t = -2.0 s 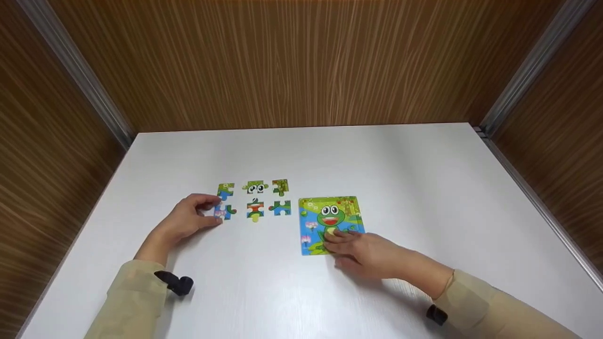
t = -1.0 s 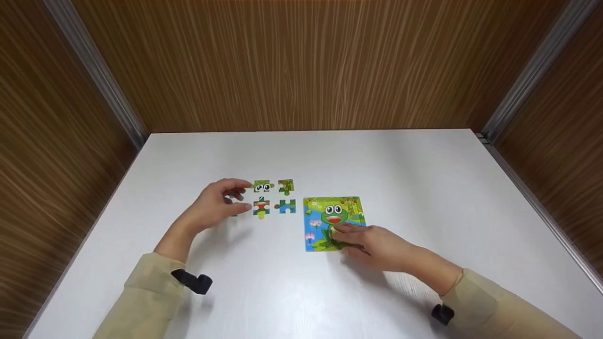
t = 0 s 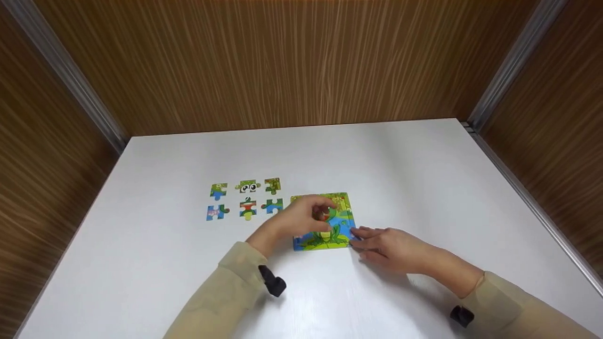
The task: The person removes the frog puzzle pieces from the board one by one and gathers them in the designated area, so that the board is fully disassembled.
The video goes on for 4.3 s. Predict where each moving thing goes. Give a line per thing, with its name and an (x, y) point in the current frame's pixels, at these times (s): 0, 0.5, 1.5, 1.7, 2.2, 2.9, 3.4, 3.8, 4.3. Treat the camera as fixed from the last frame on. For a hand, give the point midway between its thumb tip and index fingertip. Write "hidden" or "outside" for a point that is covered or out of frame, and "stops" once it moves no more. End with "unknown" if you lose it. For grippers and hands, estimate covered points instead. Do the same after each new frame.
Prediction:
blue corner puzzle piece with frog leg: (340, 232) (340, 232) (341, 231) (341, 231) (341, 231) (341, 230) (341, 227) (338, 223) (325, 211)
left hand: (340, 216) (343, 223) (344, 227) (344, 226) (344, 226) (345, 224) (342, 218) (341, 213) (329, 204)

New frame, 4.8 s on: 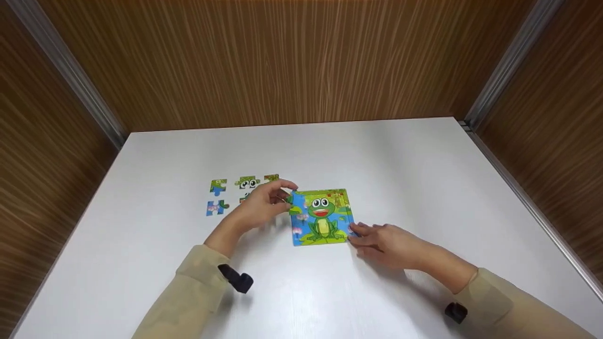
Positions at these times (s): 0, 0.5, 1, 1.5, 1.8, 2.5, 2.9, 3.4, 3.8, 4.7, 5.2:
blue corner puzzle piece with frog leg: (297, 203) (279, 208) (272, 221) (273, 225) (273, 226) (275, 226) (275, 226) (274, 226) (274, 227) (273, 227) hidden
left hand: (300, 195) (281, 200) (274, 212) (276, 217) (277, 218) (277, 219) (277, 219) (276, 219) (275, 219) (284, 208) (324, 217)

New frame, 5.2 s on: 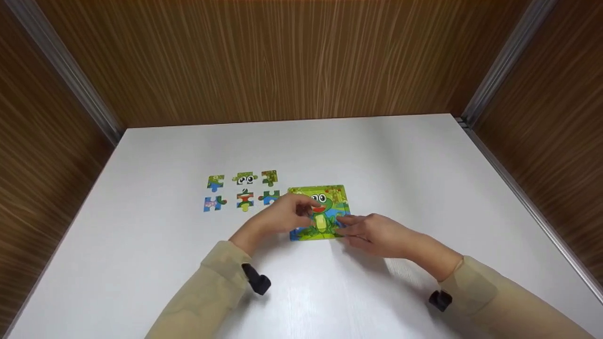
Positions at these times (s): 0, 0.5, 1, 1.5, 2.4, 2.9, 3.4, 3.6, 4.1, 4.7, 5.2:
left hand: (322, 213) (321, 220) (319, 224) (320, 224) (320, 223) (319, 224) (323, 229) (323, 228) (323, 227) (324, 222) (324, 222)

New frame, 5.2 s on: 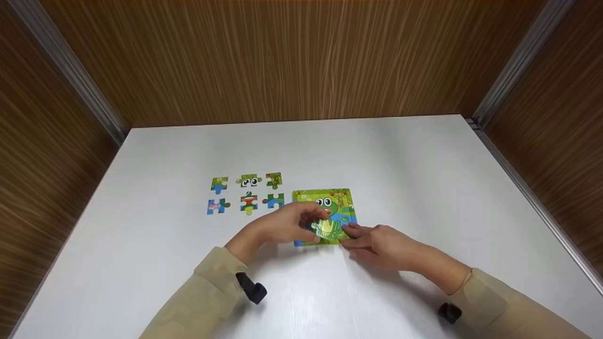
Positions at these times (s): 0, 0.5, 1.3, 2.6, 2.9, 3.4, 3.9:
green frog belly puzzle piece: (326, 230) (299, 216) (247, 223) (247, 229) stops
left hand: (329, 227) (302, 216) (249, 222) (249, 230) stops

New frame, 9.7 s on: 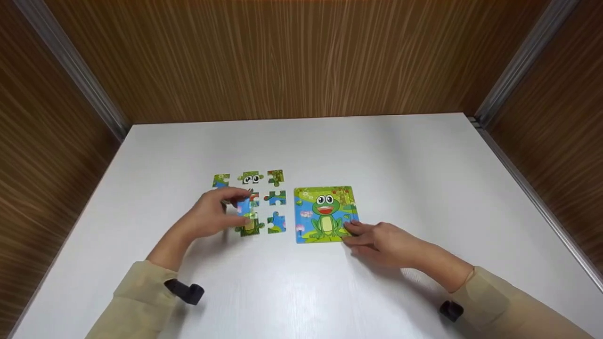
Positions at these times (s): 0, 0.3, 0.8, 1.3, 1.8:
corner puzzle piece with pink lotus: (246, 208) (225, 215) (216, 225) stops
left hand: (256, 206) (236, 213) (225, 222) stops

